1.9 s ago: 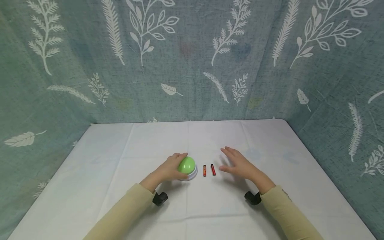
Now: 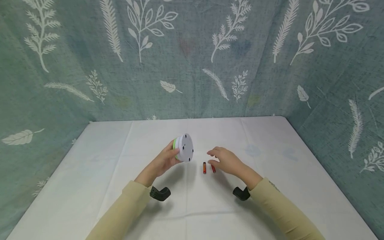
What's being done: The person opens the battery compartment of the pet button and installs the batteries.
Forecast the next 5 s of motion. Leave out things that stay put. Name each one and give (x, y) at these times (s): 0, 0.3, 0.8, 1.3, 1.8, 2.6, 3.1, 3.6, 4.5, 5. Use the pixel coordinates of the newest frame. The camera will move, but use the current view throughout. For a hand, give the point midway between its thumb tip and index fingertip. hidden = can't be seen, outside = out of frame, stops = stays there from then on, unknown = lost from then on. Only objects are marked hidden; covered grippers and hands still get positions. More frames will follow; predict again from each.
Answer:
green and white pet button: (184, 148) (187, 151) (189, 152) (188, 153) (188, 153) (190, 156) (191, 156) (191, 157) (190, 159) (189, 161)
left hand: (175, 142) (179, 146) (180, 151) (178, 153) (179, 154) (180, 152) (180, 152) (181, 153) stops
right hand: (201, 159) (194, 150) (188, 149) (186, 149) (188, 149) (190, 149) (187, 146) (187, 147) (187, 152) (185, 148)

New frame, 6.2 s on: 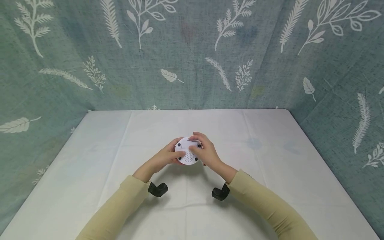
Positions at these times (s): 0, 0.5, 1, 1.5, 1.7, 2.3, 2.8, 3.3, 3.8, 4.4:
green and white pet button: (188, 151) (187, 151) (186, 150) (183, 151) (182, 151) (179, 154) stops
white battery compartment cover: (189, 143) (188, 146) (190, 141) (210, 141) (220, 143) (233, 157) (236, 161) (236, 161) (235, 161) hidden
left hand: (180, 146) (178, 146) (177, 144) (174, 145) (173, 146) (170, 149) stops
right hand: (182, 143) (182, 145) (187, 139) (206, 138) (215, 141) (228, 153) (230, 158) (231, 158) (216, 152) (204, 157)

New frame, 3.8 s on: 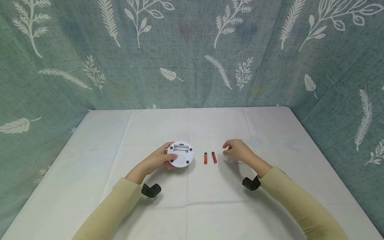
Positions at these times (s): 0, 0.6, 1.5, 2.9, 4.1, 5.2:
red and orange battery: (214, 157) (213, 156) (211, 150) (193, 144) (186, 148) (185, 150)
right hand: (216, 150) (204, 156) (204, 150) (184, 145) (175, 148) (175, 152)

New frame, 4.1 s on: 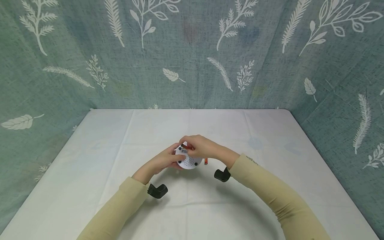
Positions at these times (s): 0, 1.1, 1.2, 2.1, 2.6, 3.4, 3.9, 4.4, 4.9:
right hand: (177, 148) (177, 152) (176, 152) (176, 154) (176, 156) (192, 141) (197, 151) (200, 159) (201, 161)

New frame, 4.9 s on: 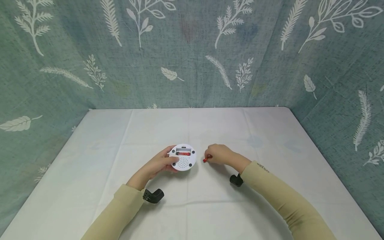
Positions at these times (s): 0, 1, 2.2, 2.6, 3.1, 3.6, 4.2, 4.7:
red and orange battery: (206, 159) (202, 145) (186, 150) stops
right hand: (200, 160) (195, 147) (181, 151) (183, 148) stops

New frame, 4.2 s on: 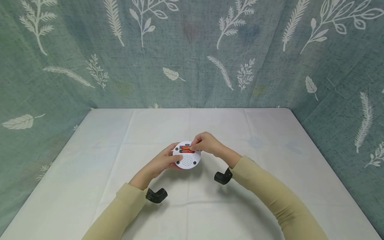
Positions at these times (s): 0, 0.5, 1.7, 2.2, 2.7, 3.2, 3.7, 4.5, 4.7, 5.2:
white battery compartment cover: (237, 160) (237, 160) (237, 160) (237, 160) (237, 160) (237, 160) (233, 152) (211, 143) (206, 143) (192, 147)
right hand: (184, 148) (185, 148) (221, 133) (232, 148) (230, 159) (230, 158) (224, 149) (202, 140) (198, 140) (185, 144)

